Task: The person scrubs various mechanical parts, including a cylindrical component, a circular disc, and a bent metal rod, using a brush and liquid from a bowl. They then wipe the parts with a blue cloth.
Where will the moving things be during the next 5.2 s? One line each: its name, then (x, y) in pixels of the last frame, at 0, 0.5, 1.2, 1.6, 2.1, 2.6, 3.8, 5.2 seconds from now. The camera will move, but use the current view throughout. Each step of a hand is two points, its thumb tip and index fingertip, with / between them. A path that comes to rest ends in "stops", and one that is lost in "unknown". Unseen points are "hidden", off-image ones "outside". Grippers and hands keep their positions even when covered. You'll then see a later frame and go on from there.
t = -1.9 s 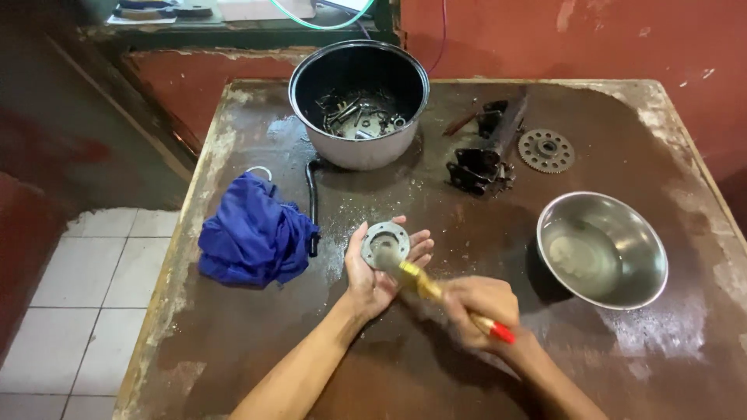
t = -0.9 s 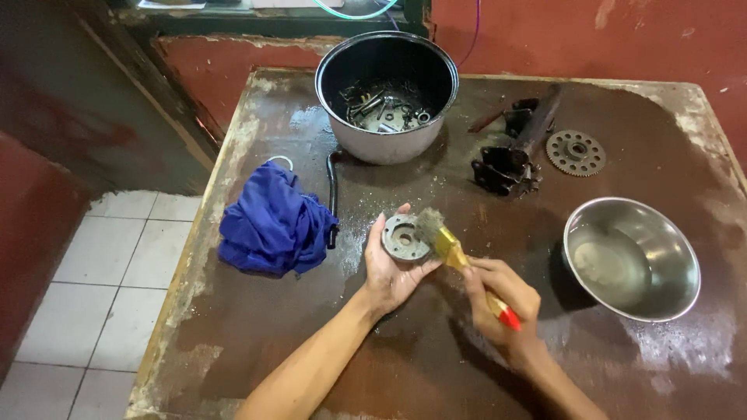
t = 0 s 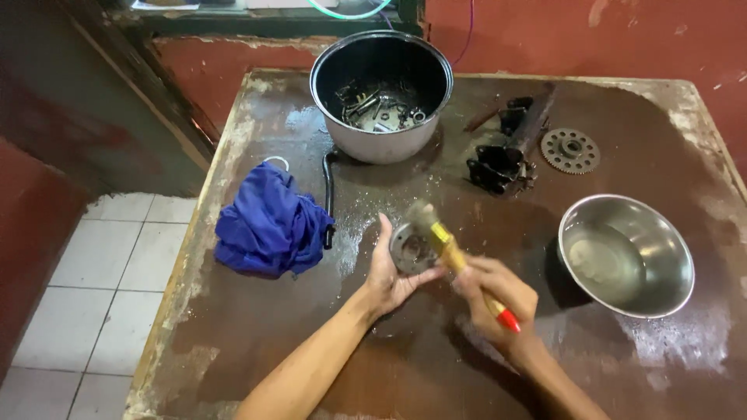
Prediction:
small silver ring-shaped disc: (412, 249) (409, 241) (411, 239) (412, 242) (406, 236) stops
yellow paintbrush with red tip: (461, 264) (483, 264) (467, 259) (444, 283) (450, 270) (458, 262) (690, 273) (435, 285)
left hand: (377, 216)/(427, 210) (387, 226)/(424, 221) (375, 210)/(419, 200) (384, 214)/(422, 202) (381, 214)/(410, 195) (379, 219)/(403, 195) (390, 214)/(416, 212) (373, 209)/(414, 197)
right hand: (470, 270)/(471, 267) (517, 254)/(509, 264) (467, 276)/(466, 276) (460, 276)/(460, 273) (467, 267)/(464, 270) (460, 266)/(462, 265) (722, 258)/(713, 262) (442, 292)/(444, 292)

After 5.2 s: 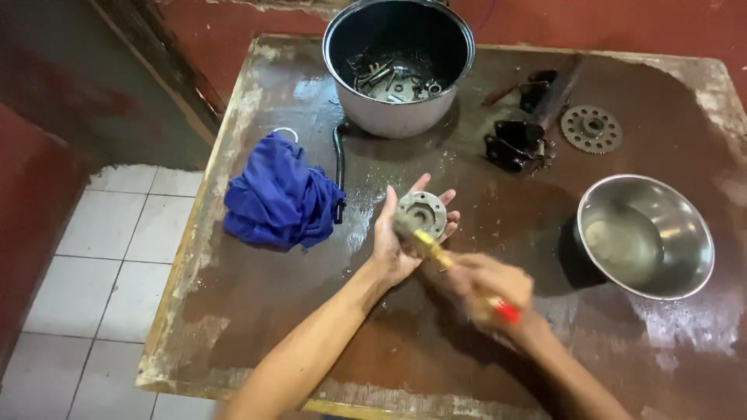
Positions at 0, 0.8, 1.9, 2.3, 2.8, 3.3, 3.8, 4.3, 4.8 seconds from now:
small silver ring-shaped disc: (421, 216) (433, 226) (423, 219) (421, 209) (420, 217) (427, 212) (531, 168) (656, 148) (654, 157)
yellow paintbrush with red tip: (449, 264) (573, 249) (462, 253) (463, 241) (469, 239) (480, 237) (679, 197) outside outside
left hand: (387, 185)/(429, 173) (394, 188)/(443, 183) (397, 188)/(431, 179) (398, 184)/(436, 176) (393, 192)/(435, 181) (404, 186)/(442, 182) (527, 137)/(527, 169) (672, 132)/(642, 136) (665, 142)/(638, 156)
right hand: (456, 271)/(459, 271) (578, 268)/(573, 267) (471, 251)/(471, 253) (463, 252)/(469, 258) (469, 262)/(468, 265) (474, 251)/(476, 253) (704, 180)/(696, 200) outside outside

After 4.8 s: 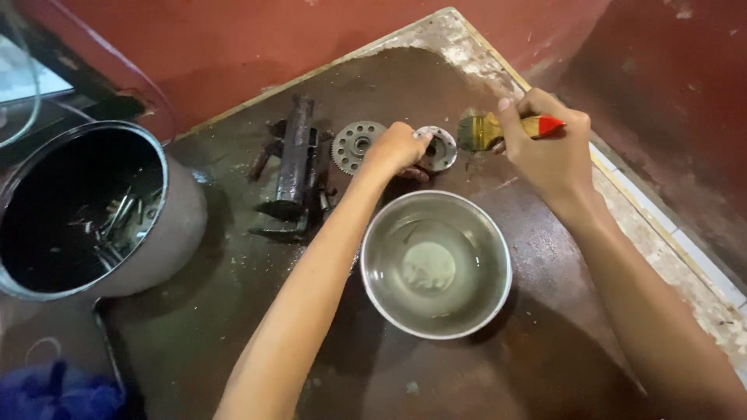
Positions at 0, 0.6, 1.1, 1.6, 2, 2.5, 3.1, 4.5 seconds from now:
small silver ring-shaped disc: (434, 149) (430, 169) stops
yellow paintbrush with red tip: (511, 128) (344, 261) (112, 406) (156, 397) (474, 283) (439, 307) (289, 382) (327, 360)
black bent metal rod: (112, 362) (112, 362) (97, 347) (108, 349) (212, 379) (307, 328) (253, 335) (277, 344)
left hand: (434, 132)/(425, 151) (248, 255)/(249, 231) (113, 379)/(105, 372) (121, 373)/(115, 381) outside/(217, 418) (294, 346)/(318, 320) (234, 372)/(257, 344) (271, 387)/(265, 358)
right hand: (503, 102)/(511, 120) (335, 261)/(350, 267) (83, 392)/(123, 394) (142, 382)/(174, 387) (475, 264)/(487, 279) (467, 286)/(464, 309) (297, 391)/(311, 392) (337, 371)/(342, 374)

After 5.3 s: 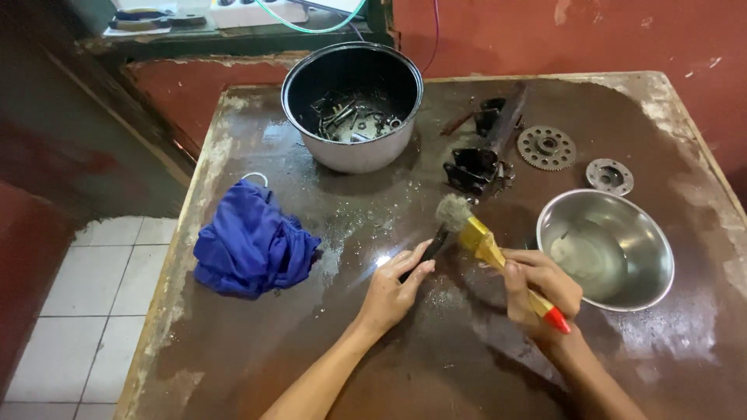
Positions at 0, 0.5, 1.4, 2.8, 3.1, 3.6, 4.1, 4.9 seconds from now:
yellow paintbrush with red tip: (500, 261) (484, 276) (480, 280) (485, 271) (486, 273) (500, 260) (494, 262) (463, 293)
black bent metal rod: (435, 243) (439, 228) (440, 229) (430, 239) (423, 230) (429, 242) (428, 244) (426, 229)
left hand: (430, 269)/(424, 244) (426, 270)/(426, 249) (427, 270)/(420, 248) (422, 270)/(420, 253) (418, 263)/(414, 238) (413, 260)/(422, 246) (413, 262)/(423, 257) (398, 256)/(416, 254)
right hand: (501, 275)/(505, 278) (485, 283)/(489, 288) (483, 283)/(488, 284) (489, 280)/(492, 282) (494, 278)/(498, 285) (500, 283)/(504, 278) (486, 275)/(482, 261) (480, 288)/(479, 278)

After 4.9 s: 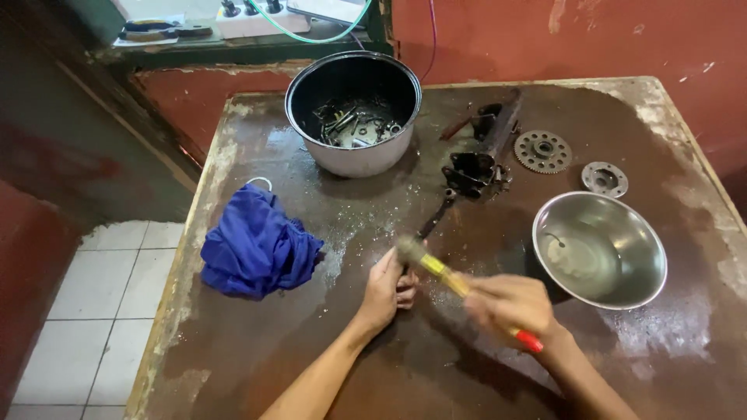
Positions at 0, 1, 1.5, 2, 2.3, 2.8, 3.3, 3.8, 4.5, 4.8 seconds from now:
yellow paintbrush with red tip: (463, 291) (490, 258) (468, 281) (461, 288) (459, 293) (466, 282) (651, 277) (638, 232) (458, 293) (457, 299)
black bent metal rod: (427, 229) (420, 247) (435, 229) (436, 240) (431, 235) (427, 231) (413, 234) (418, 233) (421, 235) (413, 237)
left hand: (400, 254)/(418, 252) (401, 253)/(421, 249) (421, 266)/(424, 254) (426, 269)/(426, 251) (422, 264)/(418, 245) (419, 263)/(417, 242) (404, 252)/(416, 239) (411, 256)/(413, 231) (408, 263)/(420, 252) (398, 255)/(416, 245)
right hand: (480, 285)/(479, 276) (478, 278)/(477, 276) (471, 288)/(479, 291) (469, 297)/(472, 294) (466, 297)/(467, 295) (480, 278)/(483, 279) (665, 258)/(660, 280) (673, 220)/(660, 235) (472, 285)/(488, 299) (468, 295)/(465, 288)

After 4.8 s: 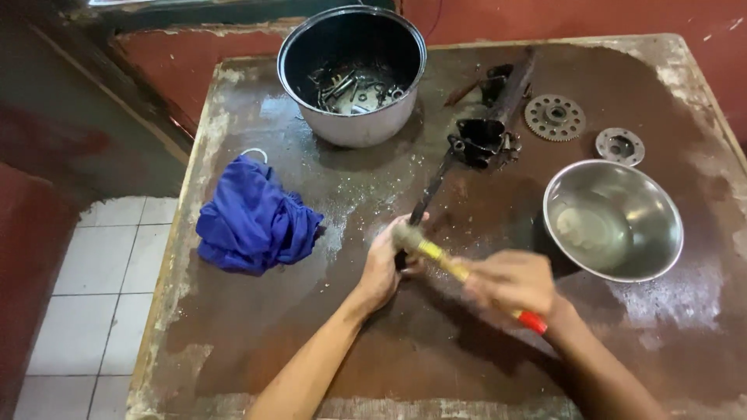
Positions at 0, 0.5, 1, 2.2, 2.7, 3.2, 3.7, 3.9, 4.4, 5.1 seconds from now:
yellow paintbrush with red tip: (465, 274) (465, 267) (501, 234) (473, 274) (482, 270) (509, 242) (535, 246) (582, 269) (480, 302) (502, 241)
black bent metal rod: (419, 210) (423, 206) (388, 239) (409, 244) (405, 234) (434, 371) (453, 382) (465, 367) (434, 244) (428, 233)
left hand: (404, 230)/(422, 219) (416, 233)/(433, 231) (410, 227)/(417, 232) (416, 241)/(407, 235) (413, 237)/(418, 230) (429, 255)/(437, 236) (429, 358)/(464, 349) (426, 319)/(456, 319) (417, 265)/(438, 249) (416, 255)/(415, 229)
right hand: (477, 270)/(474, 263) (480, 261)/(483, 262) (512, 248)/(507, 256) (504, 257)/(502, 256) (505, 261)/(502, 273) (525, 235)/(520, 242) (552, 239)/(548, 245) (610, 259)/(599, 260) (491, 315)/(483, 297) (501, 251)/(503, 248)

